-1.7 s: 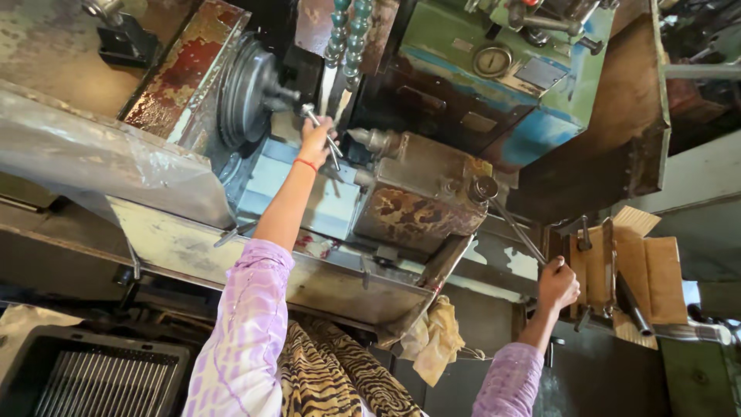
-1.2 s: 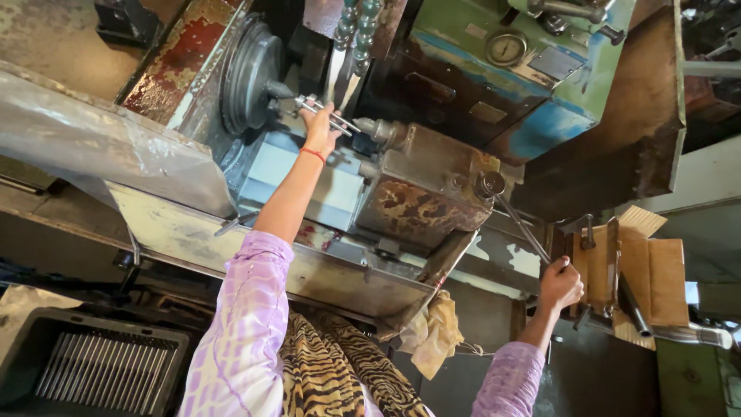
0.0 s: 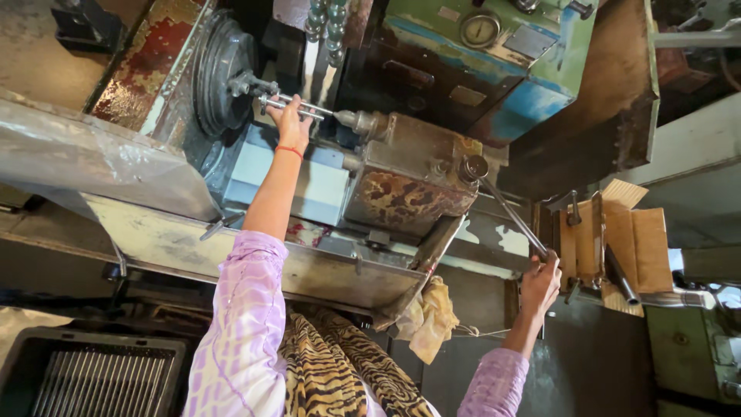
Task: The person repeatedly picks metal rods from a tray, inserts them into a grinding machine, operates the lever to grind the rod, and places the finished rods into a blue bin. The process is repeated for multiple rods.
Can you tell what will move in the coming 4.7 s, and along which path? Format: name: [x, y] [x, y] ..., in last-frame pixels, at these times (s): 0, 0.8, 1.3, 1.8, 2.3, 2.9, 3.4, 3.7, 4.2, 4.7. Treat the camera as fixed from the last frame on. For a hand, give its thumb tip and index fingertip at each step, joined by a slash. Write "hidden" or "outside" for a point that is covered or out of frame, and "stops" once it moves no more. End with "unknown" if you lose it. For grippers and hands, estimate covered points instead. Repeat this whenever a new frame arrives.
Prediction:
steel rod: [294, 110] [234, 231] [165, 326] [158, 342] [147, 350] [145, 364] [125, 370] [150, 338] [186, 374] hidden
small metal ring clamp: [264, 101] [219, 238] [158, 336] [150, 350] [147, 350] [145, 364] [127, 368] [139, 326] [259, 314] [268, 325]
small hex key: hidden hidden [119, 392] [108, 413] [183, 359] [193, 344] [174, 344] [187, 333] hidden hidden
left hand: [299, 86]/[275, 82] [244, 231]/[243, 238] [172, 327]/[160, 342] [167, 343]/[151, 360] [171, 332]/[169, 351] [167, 340]/[156, 368] [144, 338]/[145, 366] [167, 330]/[169, 339] [181, 370]/[185, 358] [130, 403]/[130, 401]
right hand: [534, 255]/[551, 248] [460, 321]/[449, 336] outside outside [187, 358]/[192, 362] [199, 334]/[196, 347] [168, 342]/[165, 336] [163, 332]/[166, 322] [285, 328]/[288, 320] [291, 338]/[293, 328]

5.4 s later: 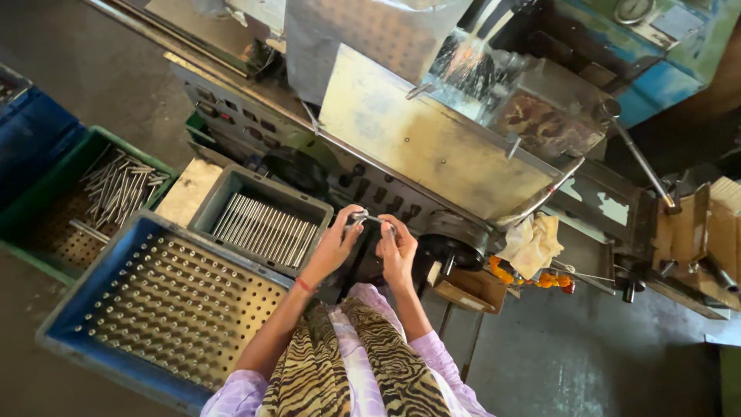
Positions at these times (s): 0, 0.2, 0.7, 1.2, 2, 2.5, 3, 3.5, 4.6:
steel rod: [346, 234] [351, 249] [354, 231] [359, 233] [357, 249] [381, 235] [379, 233] hidden [465, 86]
small metal ring clamp: [360, 217] [361, 219] [364, 223] [368, 222] [379, 216] [388, 224] [383, 224] [363, 191] hidden
small hex key: hidden hidden [385, 228] [388, 235] [397, 232] [412, 241] [406, 238] hidden hidden
left hand: [358, 225]/[355, 205] [368, 231]/[365, 214] [374, 234]/[371, 220] [379, 231]/[375, 220] [390, 226]/[391, 218] [400, 233]/[398, 223] [394, 232]/[393, 224] [373, 200]/[367, 188] [474, 42]/[465, 38]
right hand: [383, 225]/[378, 220] [386, 231]/[385, 224] [400, 227]/[386, 244] [390, 238]/[392, 232] [395, 242]/[399, 253] [426, 248]/[431, 258] [416, 243]/[422, 256] [469, 201]/[475, 207] [664, 177]/[655, 198]

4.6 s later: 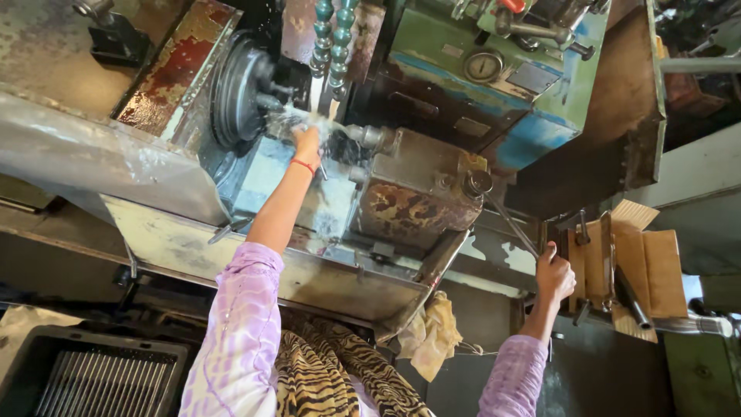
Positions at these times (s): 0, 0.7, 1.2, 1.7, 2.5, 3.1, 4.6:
steel rod: [315, 119] [313, 120] [322, 135] [327, 134] [314, 131] [310, 122] [286, 273]
steel rod: [321, 166] [320, 153] [332, 151] [339, 129] [321, 124] [319, 120] [312, 121]
small metal ring clamp: hidden [299, 123] [318, 120] [315, 112] [292, 110] [290, 110] [276, 116]
small metal ring clamp: [288, 110] [287, 111] [300, 113] [301, 111] [284, 113] [281, 111] [258, 266]
long steel lever: [515, 228] [514, 226] [514, 226] [515, 224] [515, 223] [514, 228] [521, 243]
left hand: [318, 117]/[308, 111] [314, 109]/[309, 102] [331, 106]/[317, 105] [332, 107]/[317, 101] [318, 107]/[296, 100] [314, 102]/[290, 94] [247, 250]/[254, 226]
right hand: [551, 237]/[548, 255] [555, 243]/[549, 262] [559, 242]/[552, 260] [561, 242]/[556, 258] [561, 241]/[556, 257] [549, 252]/[547, 267] [367, 240]/[377, 252]

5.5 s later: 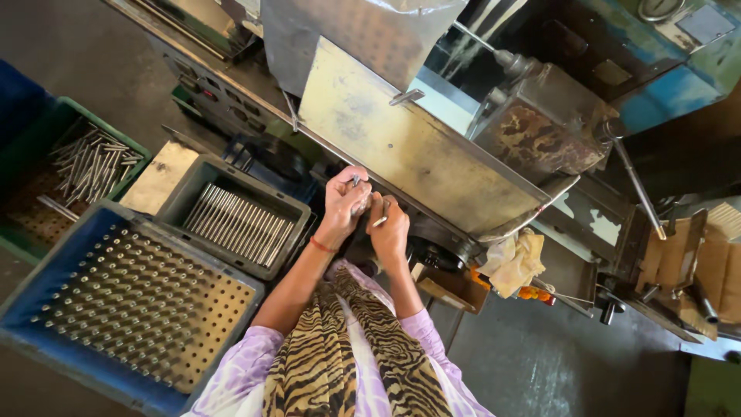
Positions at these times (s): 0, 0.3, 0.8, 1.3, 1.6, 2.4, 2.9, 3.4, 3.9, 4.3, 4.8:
steel rod: [366, 195] [357, 214] [359, 228] [359, 220] [372, 223] [375, 206] [328, 204] hidden hidden hidden hidden
small metal ring clamp: [354, 183] [333, 206] [322, 220] [341, 218] [358, 220] [344, 197] [302, 188] hidden hidden hidden hidden
flat metal snap gauge: [380, 215] [362, 219] [353, 240] [373, 234] [391, 233] [404, 234] [440, 245] [397, 263] stops
left hand: [366, 183]/[364, 179] [337, 170]/[334, 180] [318, 188]/[326, 191] [350, 197]/[353, 199] [379, 233]/[378, 231] [357, 179]/[356, 173] [308, 160]/[319, 164] [292, 130]/[272, 139] [277, 130]/[261, 156] stops
right hand: [376, 194]/[374, 208] [370, 211]/[362, 225] [354, 230]/[358, 231] [372, 217]/[374, 228] [383, 217]/[383, 230] [419, 227]/[408, 234] [454, 237]/[442, 249] [399, 247]/[389, 261] [392, 251]/[383, 265] [391, 259]/[385, 259] [393, 255]/[387, 256]

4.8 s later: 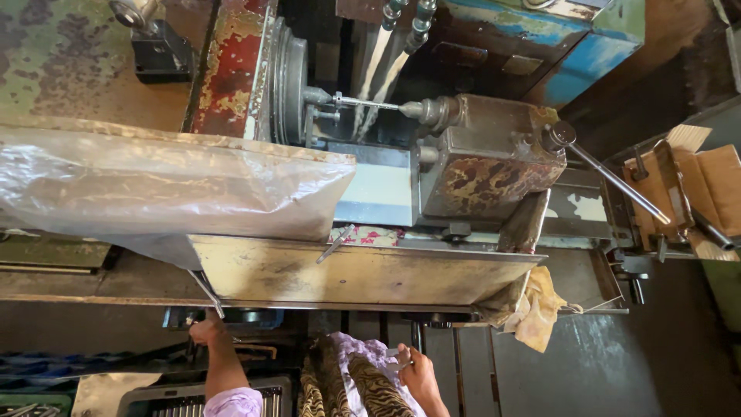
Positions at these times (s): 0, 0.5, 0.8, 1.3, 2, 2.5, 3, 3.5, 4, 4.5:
steel rod: hidden hidden [314, 316] [351, 307] [403, 342] [298, 361] [301, 361] outside outside hidden
small metal ring clamp: hidden [189, 335] [312, 327] [349, 318] [381, 338] [256, 386] [293, 367] outside outside [324, 403]
small hex key: hidden hidden hidden hidden hidden hidden hidden [308, 410] outside hidden
flat metal snap gauge: [405, 358] hidden hidden hidden [414, 332] [459, 315] [473, 243] hidden hidden hidden
left hand: [207, 283]/[199, 316] [196, 304]/[192, 310] [326, 312]/[324, 326] [365, 306]/[362, 319] [376, 319]/[378, 304] [258, 363]/[257, 347] [315, 358]/[296, 367] [286, 393]/outside outside outside
right hand: [402, 352]/[397, 355] [516, 373]/[495, 362] [551, 336]/[536, 319] [555, 333]/[546, 331] [409, 332]/[410, 337] [453, 302]/[445, 300] [460, 249]/[463, 240] [323, 396]/[318, 406] outside [367, 411]/[363, 396]

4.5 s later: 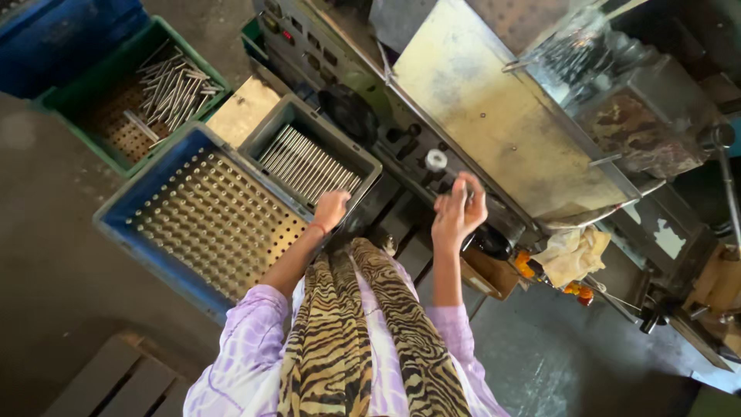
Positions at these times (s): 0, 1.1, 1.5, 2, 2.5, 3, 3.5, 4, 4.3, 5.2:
steel rod: hidden [259, 227] [418, 186] [452, 195] [428, 206] [470, 208] [482, 203] [461, 232] [448, 238] [503, 150]
small metal ring clamp: [435, 160] [427, 206] [434, 176] [458, 191] [460, 186] [480, 202] [493, 197] [489, 200] [481, 204] [380, 173]
small hex key: hidden hidden hidden hidden [471, 208] [490, 228] [500, 225] [506, 235] [495, 233] hidden
left hand: [352, 192]/[356, 192] [261, 215]/[256, 223] [416, 180]/[423, 161] [466, 205]/[470, 187] [474, 198]/[468, 192] [498, 218]/[491, 210] [507, 214]/[499, 208] [502, 213]/[497, 208] [498, 216]/[491, 213] [386, 182]/[379, 171]
right hand: [460, 181]/[459, 175] [440, 221]/[441, 217] [456, 198]/[453, 190] [481, 215]/[473, 209] [477, 214]/[472, 218] [495, 230]/[494, 225] [499, 224]/[501, 223] [504, 252]/[504, 256] [499, 247]/[493, 251] [490, 225]/[493, 230]

